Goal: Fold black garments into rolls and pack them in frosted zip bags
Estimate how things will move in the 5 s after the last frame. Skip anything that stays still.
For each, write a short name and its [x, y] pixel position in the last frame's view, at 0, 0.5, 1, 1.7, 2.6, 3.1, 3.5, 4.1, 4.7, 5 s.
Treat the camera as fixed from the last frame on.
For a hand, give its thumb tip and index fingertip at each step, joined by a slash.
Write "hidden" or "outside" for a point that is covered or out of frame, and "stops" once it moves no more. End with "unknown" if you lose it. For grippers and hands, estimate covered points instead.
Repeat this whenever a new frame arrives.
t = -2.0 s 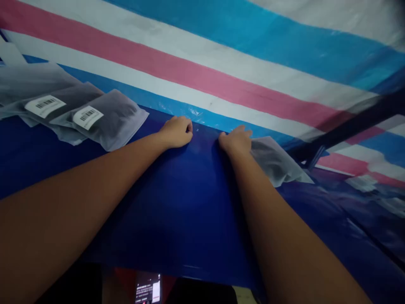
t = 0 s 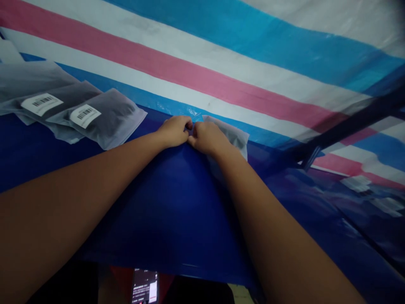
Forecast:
frosted zip bag with black garment: [226, 142] [225, 143] [226, 144] [221, 137] [219, 136] [221, 137] [275, 163] stops
barcoded frosted zip bag with black garment: [109, 117] [109, 117] [109, 117] [109, 117] [109, 117] [109, 117] [109, 117] [107, 113] [120, 115] [139, 120]
left hand: [184, 134]/[191, 132] [186, 136]/[197, 133] [186, 128]/[193, 130] [185, 120]/[188, 122] [188, 120]/[193, 119] [187, 124]/[190, 123] [186, 127]/[190, 124] [155, 114]/[148, 100] [164, 114]/[151, 104] [176, 116]/[173, 107]
right hand: [190, 136]/[192, 137] [192, 129]/[194, 128] [195, 129]/[192, 124] [198, 123]/[194, 122] [199, 121]/[194, 125] [198, 123]/[194, 126] [239, 144]/[237, 143] [204, 129]/[205, 125] [190, 131]/[189, 131] [177, 132]/[177, 134]

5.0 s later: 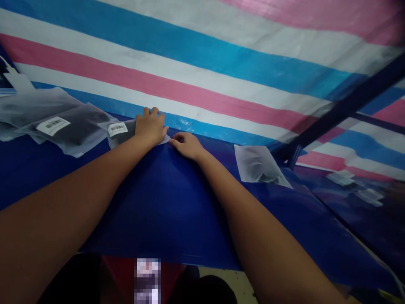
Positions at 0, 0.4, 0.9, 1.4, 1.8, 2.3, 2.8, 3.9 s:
barcoded frosted zip bag with black garment: [135, 133] [142, 136] [149, 133] [149, 131] [154, 130] [172, 126] [186, 126] [186, 127]
left hand: [168, 128]/[165, 120] [176, 127]/[176, 124] [182, 138]/[183, 134] [177, 133]/[179, 132] [183, 140]/[181, 139] [181, 134]/[179, 136] [175, 131]/[176, 133] [176, 134]/[175, 137]
right hand: [170, 141]/[171, 143] [168, 143]/[171, 146] [183, 133]/[185, 136] [177, 141]/[181, 146] [183, 138]/[187, 141] [201, 134]/[199, 133] [202, 132]/[199, 132] [196, 134]/[192, 139]

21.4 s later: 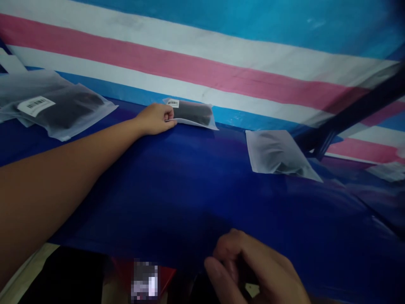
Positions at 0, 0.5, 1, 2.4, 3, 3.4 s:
barcoded frosted zip bag with black garment: [190, 114] [191, 114] [190, 112] [193, 112] [199, 115] [199, 115]
left hand: [176, 124]/[169, 123] [176, 125]/[169, 124] [176, 124]/[170, 124] [174, 123]/[174, 124] [179, 127]/[180, 131] [181, 127]/[179, 130]

